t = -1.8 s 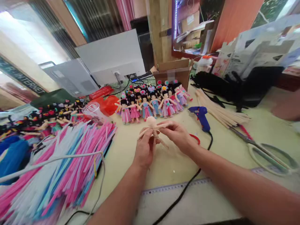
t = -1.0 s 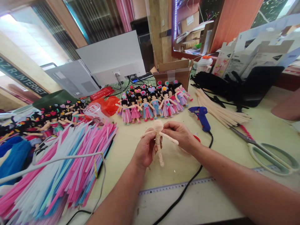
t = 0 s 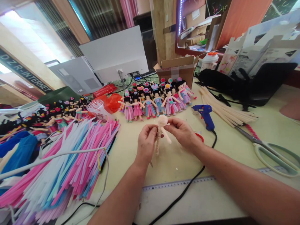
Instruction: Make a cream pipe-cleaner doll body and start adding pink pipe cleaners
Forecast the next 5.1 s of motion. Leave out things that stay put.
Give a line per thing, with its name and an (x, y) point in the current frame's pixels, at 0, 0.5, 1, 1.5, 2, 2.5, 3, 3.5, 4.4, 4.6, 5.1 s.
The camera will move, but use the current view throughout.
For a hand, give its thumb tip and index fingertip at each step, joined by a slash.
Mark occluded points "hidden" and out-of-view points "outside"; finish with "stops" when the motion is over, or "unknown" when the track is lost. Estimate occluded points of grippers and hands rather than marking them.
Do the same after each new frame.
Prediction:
left hand: (160, 126)/(158, 129) (164, 131)/(160, 129) (164, 129)/(160, 127) (167, 131)/(162, 128) (162, 127)/(161, 129) (160, 126)/(159, 127) (161, 126)/(159, 129) (161, 128)/(159, 130) (163, 129)/(161, 129) (163, 127)/(163, 129) (166, 130)/(164, 130)

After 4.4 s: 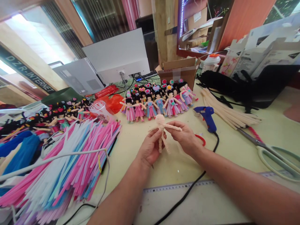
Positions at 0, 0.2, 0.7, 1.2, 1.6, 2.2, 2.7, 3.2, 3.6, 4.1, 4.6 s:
left hand: (164, 130)/(162, 131) (165, 129)/(164, 131) (168, 132)/(166, 132) (167, 131)/(165, 132) (166, 130)/(165, 131) (167, 133)/(166, 132) (171, 134)/(168, 134) (163, 130)/(164, 132) (157, 127)/(160, 131) (159, 127)/(161, 129) (163, 127)/(164, 130)
right hand: (163, 127)/(165, 129) (163, 127)/(167, 130) (162, 130)/(164, 131) (163, 128)/(167, 131) (163, 130)/(166, 132) (167, 128)/(170, 130) (166, 127)/(171, 131) (164, 129)/(168, 135) (163, 129)/(159, 128) (162, 128)/(162, 128) (163, 129)/(163, 130)

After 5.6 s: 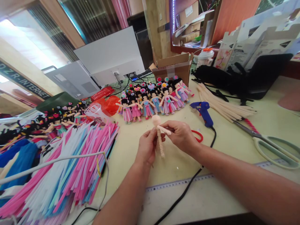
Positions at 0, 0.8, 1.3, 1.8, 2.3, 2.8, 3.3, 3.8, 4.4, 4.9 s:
left hand: (159, 125)/(160, 132) (164, 129)/(162, 131) (163, 130)/(162, 130) (163, 129)/(162, 131) (160, 126)/(162, 129) (160, 127)/(162, 130) (159, 126)/(163, 130) (165, 130)/(162, 130) stops
right hand: (163, 131)/(158, 132) (161, 129)/(157, 130) (163, 127)/(164, 130) (161, 127)/(164, 132) (161, 127)/(159, 132) (160, 127)/(160, 128) (159, 128)/(165, 129) (161, 128)/(164, 129) (164, 127)/(159, 129) (161, 127)/(164, 128)

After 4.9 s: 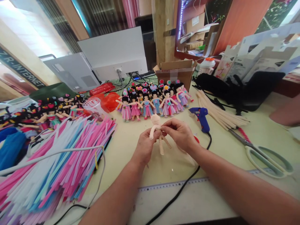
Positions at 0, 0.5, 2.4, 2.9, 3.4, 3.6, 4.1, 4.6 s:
cream pipe-cleaner doll body: (157, 128) (157, 128) (147, 127) (147, 126) (153, 126) (155, 128) (158, 129) (159, 128)
left hand: (163, 131)/(163, 131) (162, 130)/(162, 132) (150, 124)/(153, 131) (150, 124)/(153, 130) (157, 127)/(158, 129) (158, 128)/(161, 129) (162, 132)/(163, 131) (165, 134)/(164, 132)
right hand: (161, 128)/(163, 129) (160, 129)/(164, 132) (161, 36)/(163, 47) (158, 84)/(161, 85) (162, 125)/(164, 123) (161, 128)/(163, 131) (162, 129)/(164, 134) (161, 129)/(162, 131)

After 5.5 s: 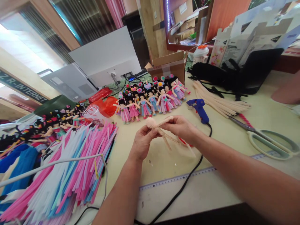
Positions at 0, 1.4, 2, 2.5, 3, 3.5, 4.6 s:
left hand: (159, 130)/(158, 129) (160, 132)/(160, 128) (160, 132)/(155, 123) (159, 133)/(156, 124) (161, 133)/(154, 121) (159, 134)/(151, 121) (158, 133)/(156, 126)
right hand: (158, 126)/(159, 129) (159, 130)/(161, 137) (161, 129)/(160, 132) (160, 130)/(160, 132) (159, 131)/(160, 134) (156, 132)/(157, 135) (161, 133)/(160, 137)

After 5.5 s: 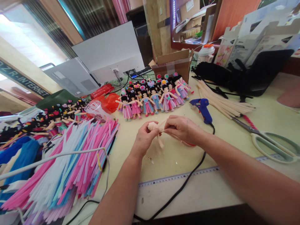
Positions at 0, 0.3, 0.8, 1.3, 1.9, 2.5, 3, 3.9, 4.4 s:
left hand: (161, 129)/(158, 123) (162, 130)/(158, 123) (165, 131)/(160, 124) (164, 129)/(158, 123) (164, 130)/(161, 129) (159, 128)/(158, 127) (161, 128)/(159, 126) (161, 130)/(160, 123) (161, 132)/(160, 123)
right hand: (165, 130)/(166, 133) (164, 131)/(166, 134) (165, 129)/(164, 131) (163, 128)/(164, 130) (162, 127)/(166, 128) (162, 127)/(164, 131) (160, 129)/(160, 133) (163, 127)/(162, 130) (164, 127)/(165, 130)

